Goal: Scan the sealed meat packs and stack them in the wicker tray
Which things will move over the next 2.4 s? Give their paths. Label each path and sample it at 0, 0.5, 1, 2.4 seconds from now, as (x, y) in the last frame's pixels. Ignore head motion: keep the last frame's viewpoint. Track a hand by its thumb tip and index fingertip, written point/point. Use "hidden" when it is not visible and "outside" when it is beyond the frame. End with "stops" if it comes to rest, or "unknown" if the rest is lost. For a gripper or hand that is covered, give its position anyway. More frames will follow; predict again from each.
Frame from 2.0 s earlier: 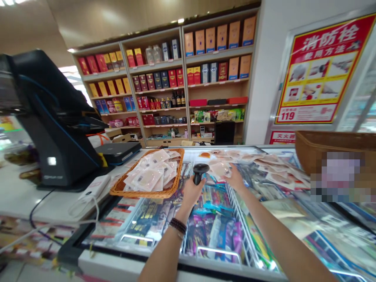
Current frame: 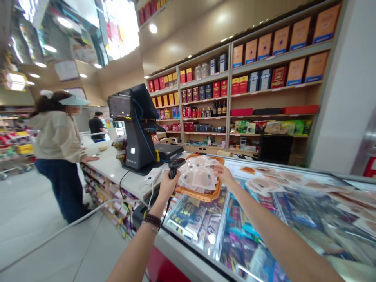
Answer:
black handheld barcode scanner: (175, 166) (211, 163) (242, 182) (252, 187)
sealed meat pack: hidden hidden (264, 183) (275, 184)
left hand: (182, 171)/(176, 176) (221, 169)/(213, 175) (252, 190)/(244, 193) (262, 199)/(254, 200)
right hand: (213, 172)/(214, 168) (273, 184)/(272, 179) (260, 184)/(272, 183) (277, 184)/(281, 181)

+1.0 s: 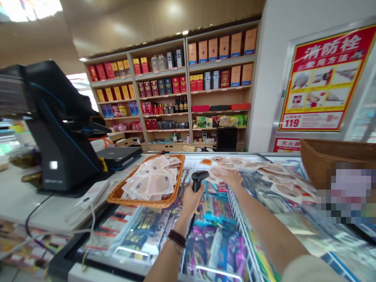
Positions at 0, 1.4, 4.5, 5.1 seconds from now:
black handheld barcode scanner: (199, 178) (207, 181) stops
left hand: (207, 183)/(202, 187) (215, 190)/(209, 192) (210, 188)/(206, 189) (214, 187)/(208, 189)
right hand: (216, 174)/(225, 170) (227, 172)/(230, 169) unknown

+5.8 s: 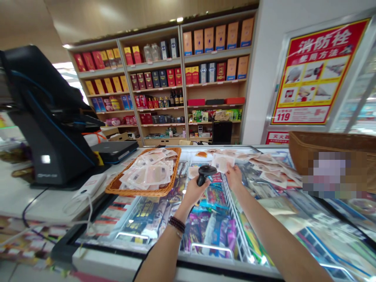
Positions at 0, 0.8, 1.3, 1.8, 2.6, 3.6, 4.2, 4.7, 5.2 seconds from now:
black handheld barcode scanner: (206, 172) (201, 169) (138, 158) (118, 168) (186, 165) hidden (189, 167) (132, 153) (120, 168)
sealed meat pack: (224, 163) (223, 163) (190, 158) (158, 152) hidden hidden hidden hidden hidden
sealed meat pack: hidden hidden (197, 173) (197, 173) (197, 173) (212, 162) (213, 163) (173, 142) (159, 152)
left hand: (211, 181)/(206, 183) (208, 176)/(203, 178) (146, 165)/(142, 167) (127, 174)/(123, 178) (192, 173)/(188, 175) unknown

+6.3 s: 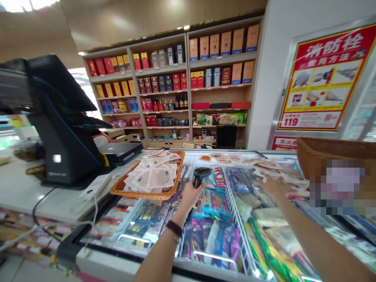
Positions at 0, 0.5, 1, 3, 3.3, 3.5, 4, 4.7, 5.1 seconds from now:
black handheld barcode scanner: (201, 175) (197, 174) (199, 175) (185, 168) (149, 162) (124, 167) (139, 175) (201, 176) (206, 178)
sealed meat pack: hidden (217, 175) (220, 173) (212, 174) (185, 149) (164, 153) hidden hidden hidden
sealed meat pack: hidden hidden hidden hidden hidden hidden hidden (215, 178) (223, 166)
left hand: (209, 182)/(202, 184) (205, 182)/(199, 184) (205, 183)/(199, 185) (194, 176)/(187, 180) (157, 170)/(152, 175) (136, 172)/(129, 179) (148, 183)/(142, 189) (209, 183)/(202, 186) (212, 187)/(206, 189)
right hand: (258, 176)/(264, 175) (216, 177)/(217, 173) (216, 170)/(223, 166) (213, 164)/(215, 160) (186, 151)/(189, 148) (167, 155)/(168, 151) (206, 163)/(204, 160) (221, 173)/(224, 176) (224, 168)/(229, 171)

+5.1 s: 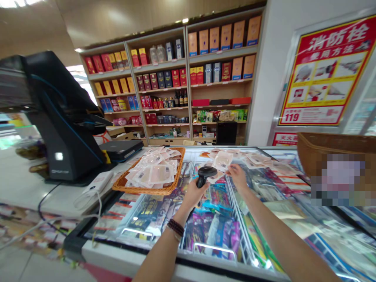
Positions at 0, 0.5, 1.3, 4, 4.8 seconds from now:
black handheld barcode scanner: (206, 173) (208, 174) (195, 165) (206, 174) (203, 171)
left hand: (213, 182)/(206, 184) (213, 183)/(207, 185) (201, 173)/(196, 176) (211, 183)/(205, 185) (208, 180)/(203, 181)

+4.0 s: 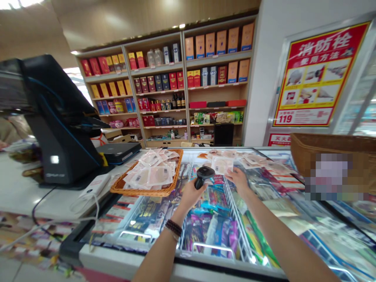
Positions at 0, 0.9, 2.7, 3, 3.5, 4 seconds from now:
black handheld barcode scanner: (204, 175) (201, 172) (174, 157) (196, 166) (194, 171) (197, 170)
sealed meat pack: (206, 171) (206, 171) (206, 171) (212, 167) (208, 161) (210, 165)
left hand: (209, 184)/(203, 186) (207, 181)/(201, 182) (183, 163)/(177, 168) (204, 171)/(197, 175) (202, 175)/(196, 179) (203, 178)/(198, 180)

